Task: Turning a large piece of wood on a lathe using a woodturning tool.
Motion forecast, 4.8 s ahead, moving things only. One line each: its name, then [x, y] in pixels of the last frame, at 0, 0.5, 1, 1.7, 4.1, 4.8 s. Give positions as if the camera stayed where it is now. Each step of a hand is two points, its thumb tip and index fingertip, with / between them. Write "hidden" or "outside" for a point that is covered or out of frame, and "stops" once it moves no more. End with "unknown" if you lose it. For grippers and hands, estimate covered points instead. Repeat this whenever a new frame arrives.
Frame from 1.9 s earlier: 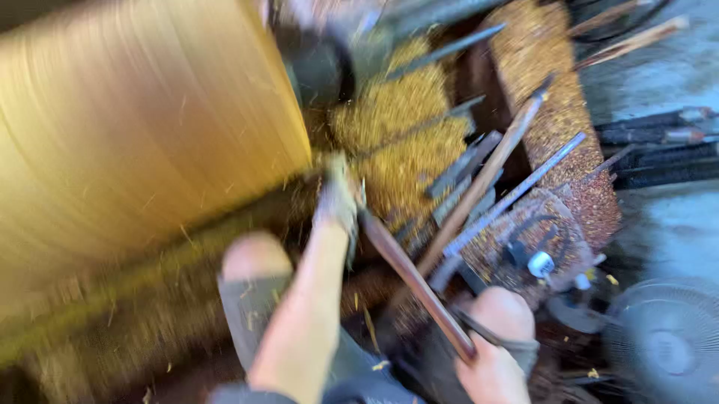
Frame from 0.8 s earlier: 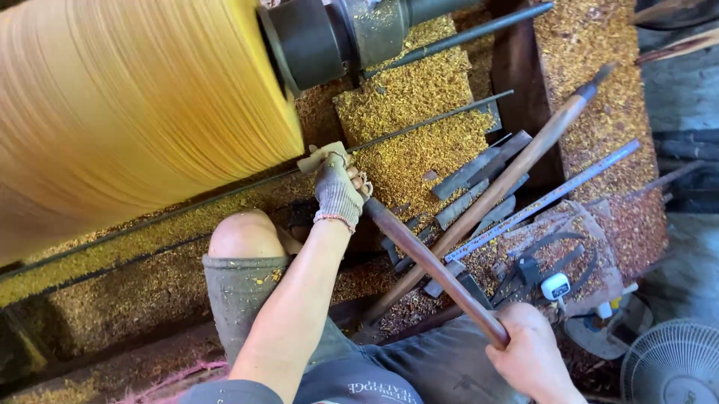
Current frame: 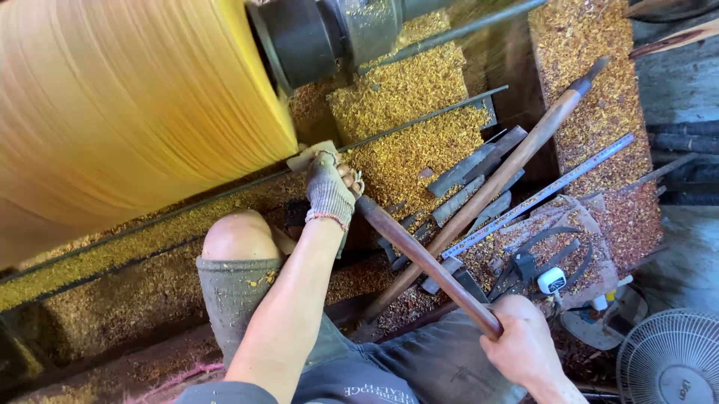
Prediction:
long wooden-handled turning tool with chip guard: [401, 238] [402, 239] [402, 239] [400, 240] [553, 213] [391, 291]
left hand: [329, 153]/[339, 154] [329, 152]/[339, 159] [330, 152]/[339, 158] [328, 151]/[339, 159] [472, 267]/[499, 234] [422, 254]/[410, 263]
right hand: [480, 338]/[489, 324] [480, 337]/[490, 322] [479, 338]/[492, 327] [481, 338]/[492, 333] [452, 344]/[462, 337] unknown

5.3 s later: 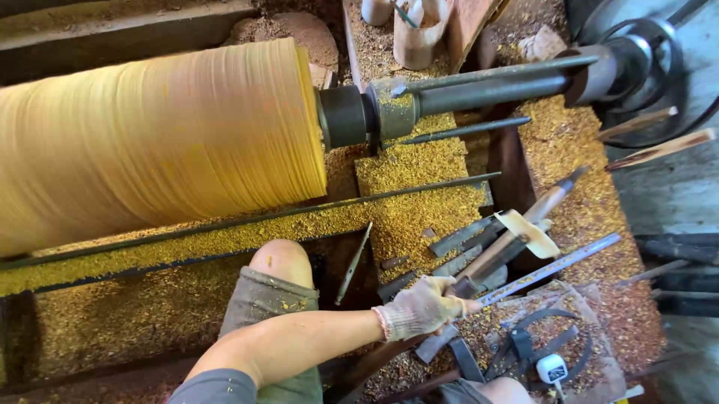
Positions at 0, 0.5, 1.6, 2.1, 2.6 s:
long wooden-handled turning tool with chip guard: [433, 312] [422, 282] [369, 322] [362, 318] [361, 318]
left hand: [479, 305]/[461, 307] [456, 256]/[447, 272] [355, 224]/[356, 229] [342, 210]/[345, 221] [341, 208]/[345, 218]

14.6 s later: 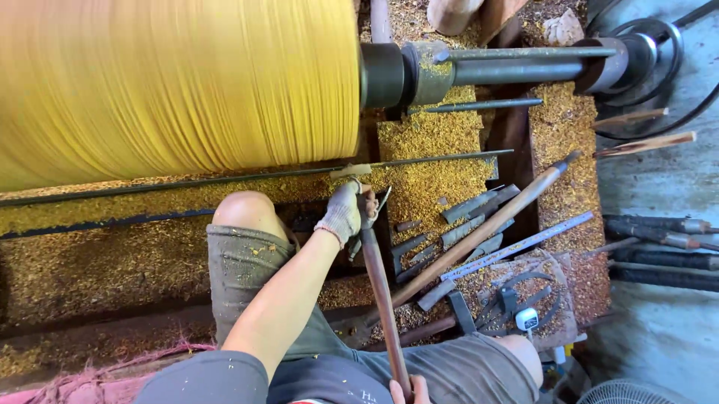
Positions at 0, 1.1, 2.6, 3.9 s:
long wooden-handled turning tool with chip guard: [380, 283] [375, 263] stops
left hand: [366, 183]/[365, 190] [365, 166]/[366, 175] [362, 165]/[362, 176] [361, 166]/[358, 177]
right hand: [394, 379]/[406, 378] [361, 284]/[367, 273] [365, 288]/[366, 278] [364, 290]/[366, 283]

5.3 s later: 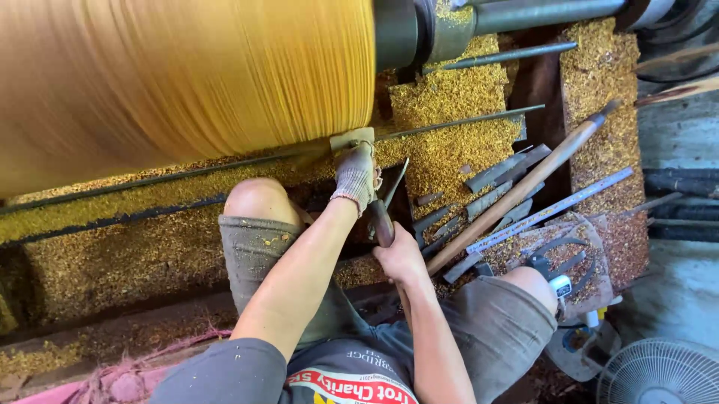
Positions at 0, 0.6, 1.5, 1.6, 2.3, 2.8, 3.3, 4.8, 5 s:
left hand: [367, 144]/[370, 159] [367, 142]/[370, 157] [374, 146]/[371, 159] [380, 147]/[376, 159] [382, 140]/[381, 155] [381, 144]/[380, 155] [378, 142]/[378, 155] [363, 142]/[369, 157] [364, 143]/[368, 157]

